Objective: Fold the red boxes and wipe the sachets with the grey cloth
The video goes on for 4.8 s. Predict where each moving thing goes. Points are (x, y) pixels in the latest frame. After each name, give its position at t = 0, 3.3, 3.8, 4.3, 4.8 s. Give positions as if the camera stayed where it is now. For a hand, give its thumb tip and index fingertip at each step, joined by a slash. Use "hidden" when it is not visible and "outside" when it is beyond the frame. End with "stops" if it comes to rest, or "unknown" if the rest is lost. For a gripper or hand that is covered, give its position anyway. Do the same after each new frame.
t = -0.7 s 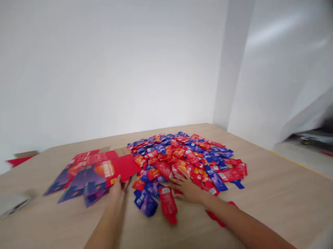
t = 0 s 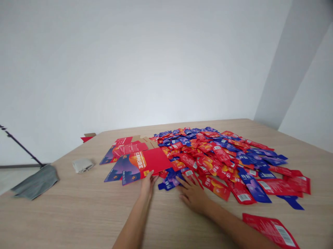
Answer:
red printed cardboard box: (146, 166) (173, 199) (178, 193) (173, 190) (175, 196)
left hand: (153, 170)/(153, 167) (170, 176)/(159, 183) unknown
right hand: (181, 195)/(175, 186) (205, 232)/(213, 240) (209, 238)/(206, 226) (213, 229)/(215, 228) (212, 226)/(210, 234)

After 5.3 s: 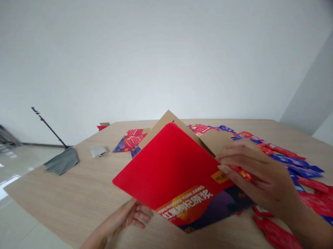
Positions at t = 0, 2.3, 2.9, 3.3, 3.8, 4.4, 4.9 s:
red printed cardboard box: (182, 178) (164, 114) stops
red printed cardboard box: (202, 131) (200, 141) (203, 141) (215, 167) (240, 187) (206, 184) (214, 205)
left hand: (142, 196)/(151, 203) (164, 164)/(165, 166) (160, 161)/(159, 159) (175, 151)/(176, 149) (225, 160)/(216, 162) (196, 203)/(207, 198) unknown
right hand: (223, 166)/(218, 167) (167, 127)/(166, 125) (215, 156)/(206, 151) (250, 197)/(232, 192) (317, 229)/(291, 214) (278, 189)/(267, 179) (308, 210)/(269, 177)

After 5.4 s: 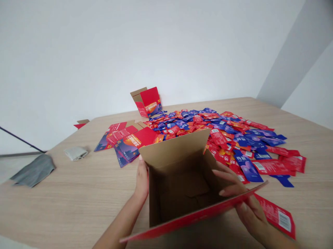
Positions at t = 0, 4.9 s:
red printed cardboard box: (182, 187) (133, 108)
red printed cardboard box: (133, 142) (125, 153)
left hand: (143, 157)/(151, 152) (171, 156)/(169, 169)
right hand: (237, 204)/(218, 195) (140, 135)/(142, 134)

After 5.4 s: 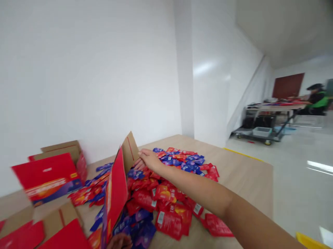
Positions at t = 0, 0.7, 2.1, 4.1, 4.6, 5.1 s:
red printed cardboard box: (119, 187) (169, 194) outside outside (116, 242) (108, 193)
left hand: (126, 233)/(125, 238) (129, 211)/(130, 201) outside outside unknown
right hand: (136, 151)/(135, 157) (157, 154)/(159, 161) (193, 232)/(191, 240) unknown

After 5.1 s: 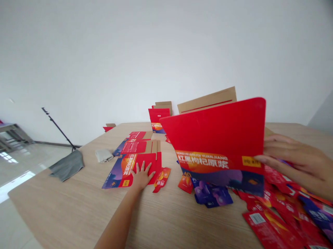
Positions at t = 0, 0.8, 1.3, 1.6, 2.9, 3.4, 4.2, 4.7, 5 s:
red printed cardboard box: (216, 145) (151, 127) (157, 125) stops
red printed cardboard box: (133, 166) (133, 166) (133, 166) (137, 190) (211, 203) outside outside outside (193, 246)
left hand: (155, 171)/(151, 163) (131, 178)/(132, 169) (137, 184)/(136, 172) (174, 206)/(168, 189) (118, 219)/(124, 197) (152, 213)/(163, 196) outside unknown
right hand: (251, 152)/(241, 153) (157, 134)/(158, 135) (168, 133)/(170, 127) (171, 171)/(168, 166) (273, 247)/(250, 217) outside/(289, 232) outside outside outside

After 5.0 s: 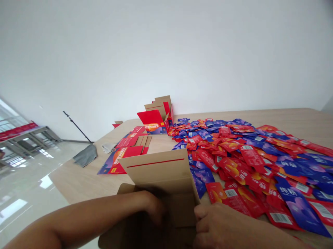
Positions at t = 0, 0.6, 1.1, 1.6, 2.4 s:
red printed cardboard box: (159, 201) (155, 123) (143, 131) (142, 130) (144, 128)
red printed cardboard box: (124, 156) (124, 156) (124, 156) (124, 156) (145, 195)
left hand: (174, 205)/(167, 203) (141, 160)/(135, 157) (123, 167)/(119, 163) (124, 177)/(115, 172) (133, 186)/(129, 177)
right hand: outside (175, 140)/(175, 139) (153, 133)/(156, 133) (152, 129)/(155, 128) (170, 195)/(167, 183)

